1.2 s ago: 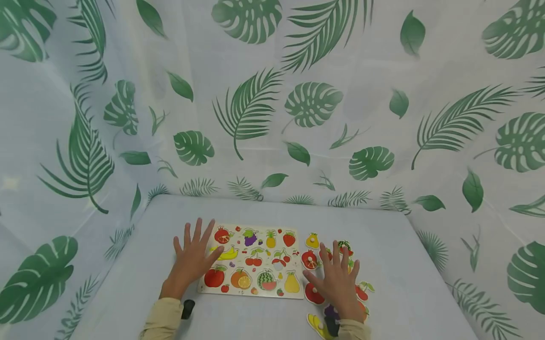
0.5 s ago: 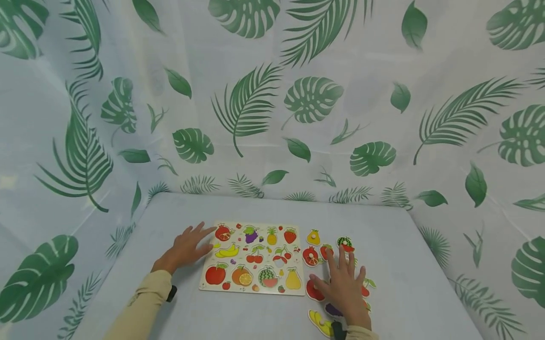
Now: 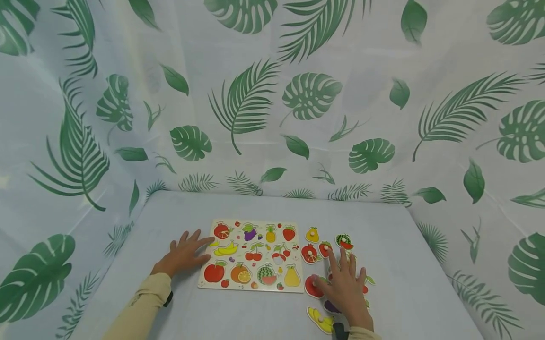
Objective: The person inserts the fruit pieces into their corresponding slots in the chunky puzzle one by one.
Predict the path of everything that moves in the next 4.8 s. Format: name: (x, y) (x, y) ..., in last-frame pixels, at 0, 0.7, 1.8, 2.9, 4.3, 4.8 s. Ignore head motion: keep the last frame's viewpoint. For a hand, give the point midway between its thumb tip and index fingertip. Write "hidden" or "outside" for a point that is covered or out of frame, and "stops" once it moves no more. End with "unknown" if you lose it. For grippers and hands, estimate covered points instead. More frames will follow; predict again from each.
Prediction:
red pomegranate puzzle piece: (310, 253) (310, 253) (310, 253) (306, 246) (239, 234) (223, 227)
right hand: (330, 264) (333, 261) (322, 247) (316, 246) (248, 231) (235, 224)

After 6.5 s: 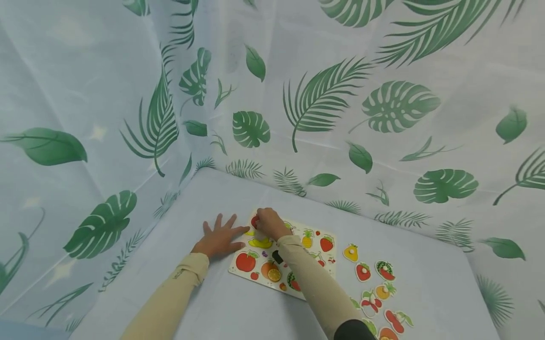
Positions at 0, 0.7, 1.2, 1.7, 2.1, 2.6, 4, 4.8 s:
purple grapes puzzle piece: (365, 331) (365, 331) (365, 331) (365, 331) (365, 331) (365, 331) (362, 329) (358, 304)
right hand: (267, 222) (282, 218) (305, 225) (333, 239) (358, 257) (376, 298) (372, 332) (368, 306)

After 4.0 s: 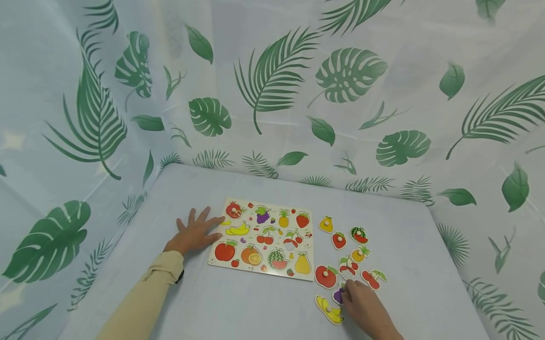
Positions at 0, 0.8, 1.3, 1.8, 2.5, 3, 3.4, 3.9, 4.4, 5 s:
purple grapes puzzle piece: (341, 295) (335, 273) (322, 257) (306, 234) (286, 202) (266, 189) (261, 195) (259, 208) (258, 213) (258, 213)
right hand: (349, 296) (343, 273) (331, 258) (316, 235) (297, 202) (278, 189) (272, 193) (270, 205) (269, 209) (269, 211)

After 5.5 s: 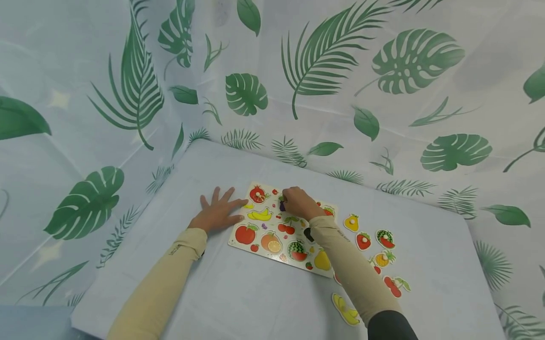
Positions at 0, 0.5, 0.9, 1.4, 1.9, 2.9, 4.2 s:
right hand: (294, 204) (294, 203) (300, 203) (320, 209) (339, 217) (389, 250) (392, 259)

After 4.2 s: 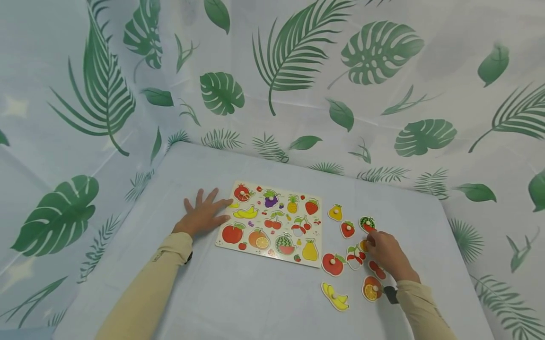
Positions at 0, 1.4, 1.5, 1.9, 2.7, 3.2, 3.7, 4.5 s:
yellow pineapple puzzle piece: (366, 246) (351, 230) (348, 229) (334, 221) (311, 208) (300, 204) (293, 204) (292, 206)
right hand: (374, 245) (359, 228) (355, 226) (341, 219) (318, 207) (308, 201) (301, 201) (299, 205)

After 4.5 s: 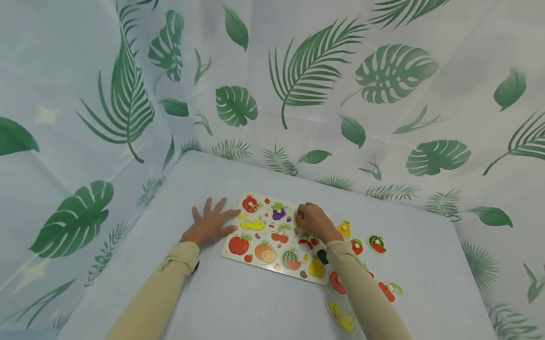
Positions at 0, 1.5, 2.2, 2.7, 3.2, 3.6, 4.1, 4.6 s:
right hand: (307, 217) (307, 219) (331, 220) (352, 226) (364, 234) (366, 241) (364, 246) (363, 246)

